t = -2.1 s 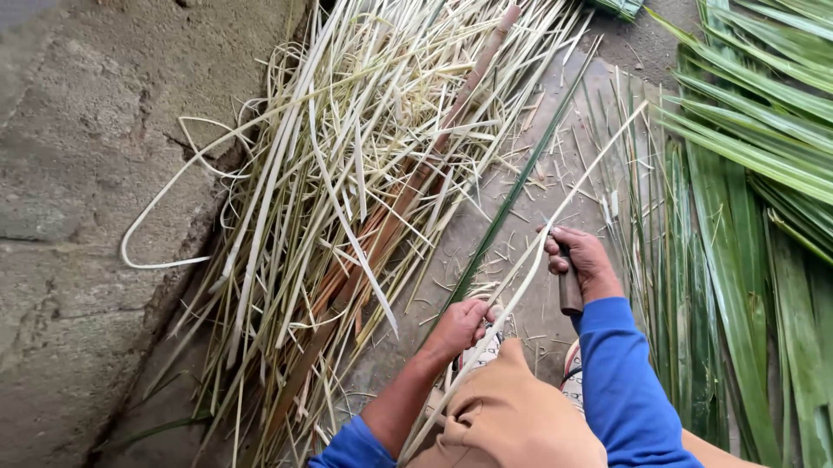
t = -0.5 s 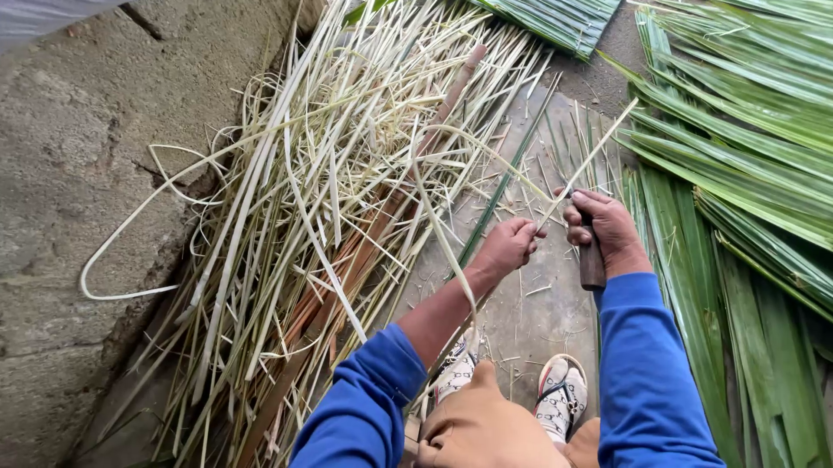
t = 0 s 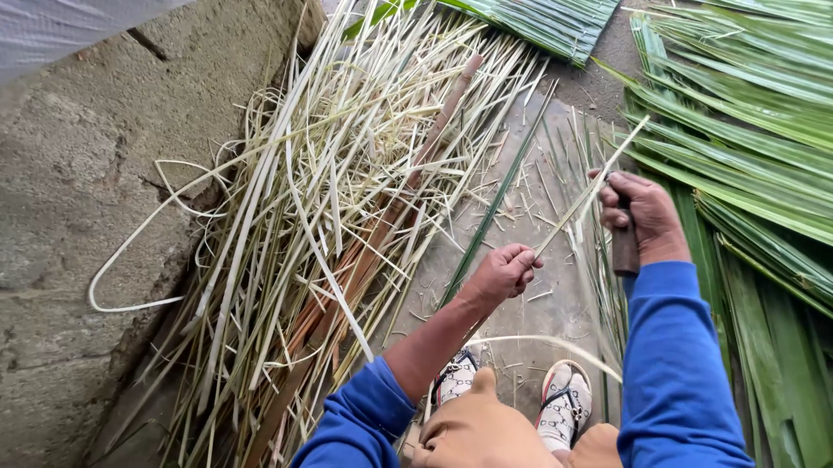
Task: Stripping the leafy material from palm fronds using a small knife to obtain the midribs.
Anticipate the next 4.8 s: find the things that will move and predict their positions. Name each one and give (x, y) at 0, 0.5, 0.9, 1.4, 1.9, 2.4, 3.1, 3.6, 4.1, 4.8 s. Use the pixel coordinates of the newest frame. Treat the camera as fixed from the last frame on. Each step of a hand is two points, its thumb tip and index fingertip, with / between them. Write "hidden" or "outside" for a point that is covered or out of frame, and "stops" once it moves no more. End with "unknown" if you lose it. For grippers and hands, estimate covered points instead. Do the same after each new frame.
small knife with wooden handle: (623, 229) (711, 197) (829, 226) (765, 192) (683, 254) (750, 315) (788, 417) (805, 421) (811, 467) hidden
pale palm midrib strip: (536, 254) (550, 261) (527, 292) (479, 300) hidden hidden hidden hidden hidden hidden
long curling pale shaving: (547, 339) (653, 259) (671, 178) (526, 273) (527, 197) (238, 46) hidden hidden hidden hidden
left hand: (531, 254)/(538, 264) (536, 274)/(540, 287) (519, 293)/(526, 299) (478, 317)/(473, 297) (445, 284)/(450, 285) (238, 150)/(204, 123) (434, 356)/(420, 332) (422, 345)/(422, 330) (416, 352)/(412, 345) (415, 366)/(411, 361)
right hand: (613, 174)/(597, 171) (723, 124)/(695, 114) outside/(811, 124) (737, 139)/(723, 105) (633, 230)/(617, 201) (712, 272)/(692, 238) (782, 389)/(759, 334) (799, 412)/(762, 371) (829, 441)/outside outside

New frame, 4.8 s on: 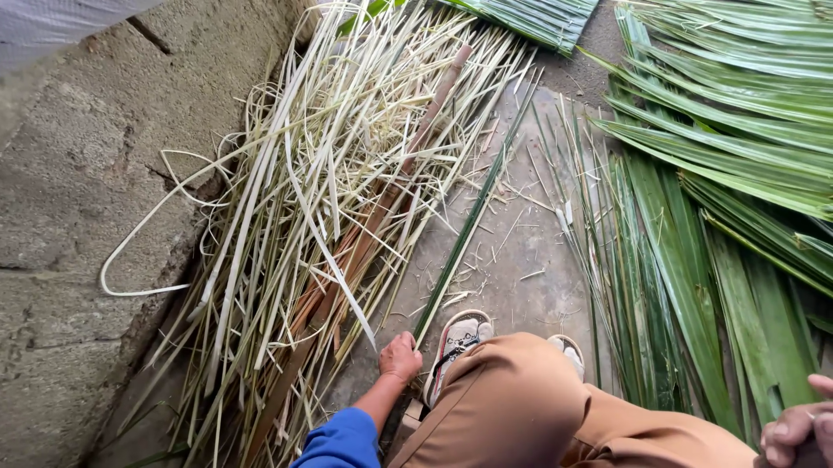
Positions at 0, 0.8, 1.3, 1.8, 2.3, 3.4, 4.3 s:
thin green palm midrib strip: (424, 325) (414, 324) (447, 265) (421, 341) (388, 382) (433, 315) (469, 300)
left hand: (414, 352)/(410, 348) (397, 352)/(398, 337) (424, 302)/(429, 288) (382, 400)/(389, 396) (347, 435)/(344, 436) (454, 281)/(450, 274) (481, 274)/(490, 279)
right hand: (832, 418)/(819, 373) (440, 363)/(434, 347) (519, 410)/(454, 367) (498, 410)/(450, 387) (505, 409)/(450, 384) (478, 368)/(452, 379) (661, 389)/(636, 390)

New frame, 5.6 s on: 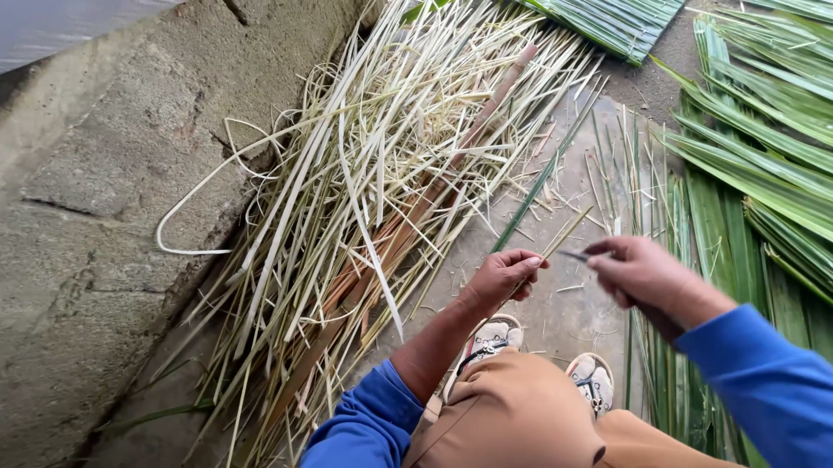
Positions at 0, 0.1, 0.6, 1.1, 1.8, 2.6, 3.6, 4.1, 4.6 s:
small knife with wooden handle: (631, 289) (614, 303) (597, 309) (585, 303) (638, 283) (596, 286) (593, 288) (576, 290) (586, 297)
thin green palm midrib strip: (513, 291) (519, 288) (549, 274) (535, 274) (530, 279) (543, 276) (529, 266) (538, 269) (540, 272)
left hand: (535, 259)/(542, 261) (543, 258)/(549, 259) (555, 260)/(557, 262) (541, 261)/(545, 261) (533, 273)/(539, 274) (543, 268)/(547, 268) (530, 260)/(533, 261) (540, 259)/(541, 263) (540, 266)/(542, 266)
right hand: (592, 260)/(586, 254) (585, 270)/(575, 257) (578, 270)/(568, 253) (563, 265)/(555, 252) (625, 239)/(614, 226) (573, 253)/(564, 239) (575, 259)/(566, 240) (563, 264)/(554, 248) (579, 260)/(571, 242)

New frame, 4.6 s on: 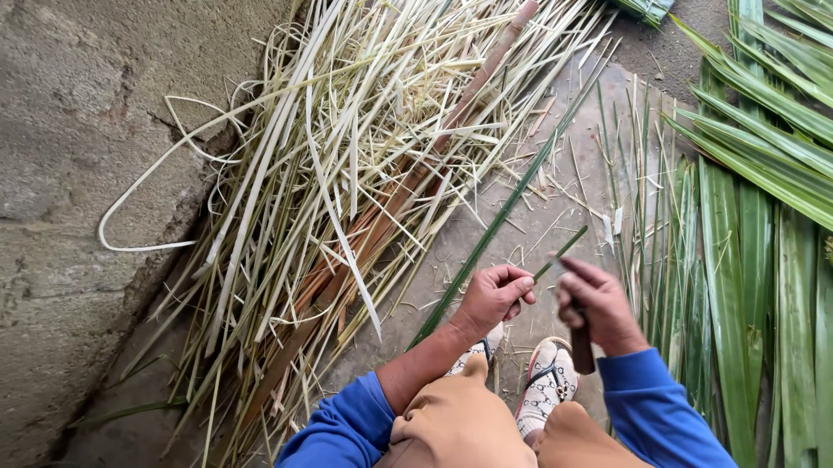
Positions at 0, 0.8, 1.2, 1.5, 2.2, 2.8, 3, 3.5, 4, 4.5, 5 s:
small knife with wooden handle: (577, 319) (594, 299) (591, 315) (562, 323) (565, 323) (657, 299) (586, 330) (570, 324) (606, 322) (561, 329) (623, 295)
thin green palm midrib strip: (526, 286) (531, 297) (530, 289) (531, 289) (526, 288) (516, 306) (529, 294) (531, 292) (527, 296) (521, 294) (516, 293)
left hand: (527, 279)/(530, 279) (529, 291)/(531, 293) (533, 289)/(535, 284) (538, 288)/(540, 284) (529, 286)/(533, 287) (520, 303)/(522, 307) (532, 288)/(535, 292) (533, 288)/(534, 291) (526, 293)/(531, 296) (530, 289)/(532, 286) (522, 292)/(524, 289)
right hand: (571, 276)/(563, 253) (604, 257)/(600, 241) (591, 275)/(585, 252) (555, 289)/(547, 270) (550, 280)/(549, 274) (668, 248)/(656, 241) (572, 283)/(567, 270) (552, 284)/(551, 280) (599, 270)/(590, 259) (543, 285)/(540, 278) (615, 256)/(609, 251)

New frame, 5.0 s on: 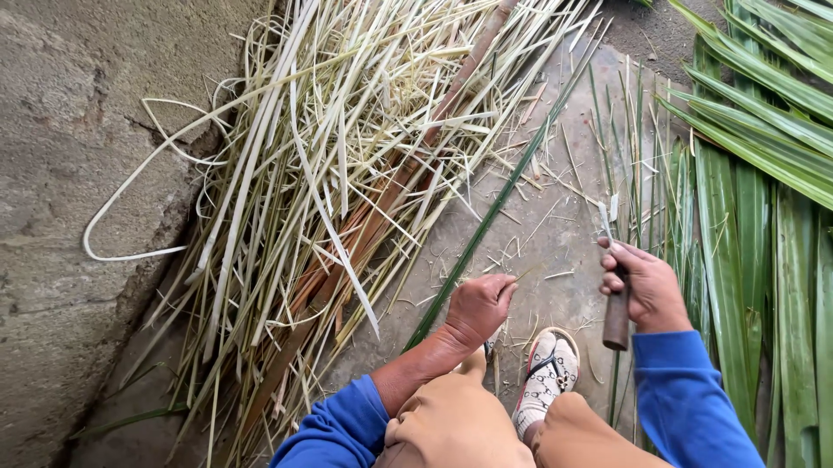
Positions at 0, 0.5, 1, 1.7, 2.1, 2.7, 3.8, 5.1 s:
small knife with wooden handle: (617, 283) (561, 318) (641, 281) (582, 300) (572, 311) (564, 320) (593, 313) (574, 307)
right hand: (608, 245)/(602, 239) (540, 276)/(539, 272) (636, 237)/(623, 233) (573, 252)/(572, 249) (557, 268)/(551, 255) (540, 285)/(528, 274) (578, 266)/(572, 249) (565, 261)/(564, 259)

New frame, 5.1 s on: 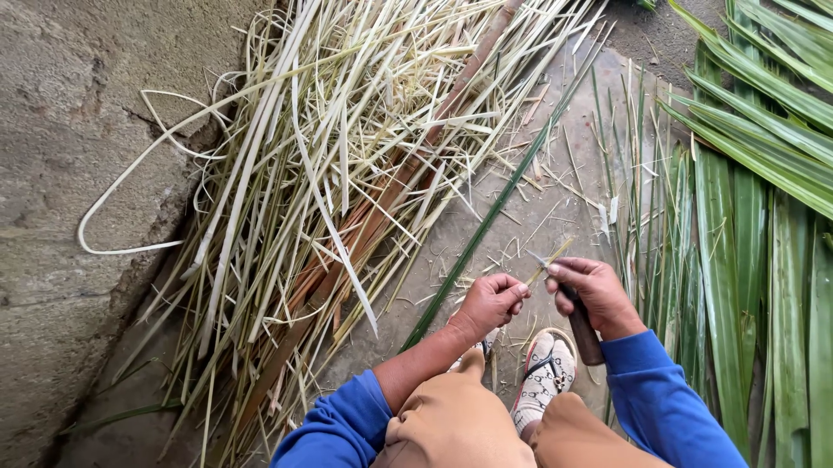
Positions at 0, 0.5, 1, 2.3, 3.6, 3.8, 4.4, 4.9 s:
small knife with wooden handle: (575, 308) (567, 320) (621, 281) (580, 314) (435, 439) (490, 408) (609, 338) (613, 343)
thin green palm midrib strip: (521, 290) (523, 291) (517, 303) (514, 301) (496, 291) (492, 289) (526, 315) (539, 304)
left hand: (524, 288)/(523, 297) (525, 285)/(525, 293) (522, 297)/(521, 303) (515, 298)/(515, 305) (502, 291)/(513, 274) (508, 283)/(520, 271) (563, 279)/(573, 268) (566, 292)/(569, 283)
right hand: (566, 263)/(566, 261) (547, 278)/(544, 268) (616, 245)/(614, 237) (571, 266)/(567, 258) outside/(647, 449) (655, 393)/(617, 347) (600, 295)/(589, 266) (598, 304)/(586, 275)

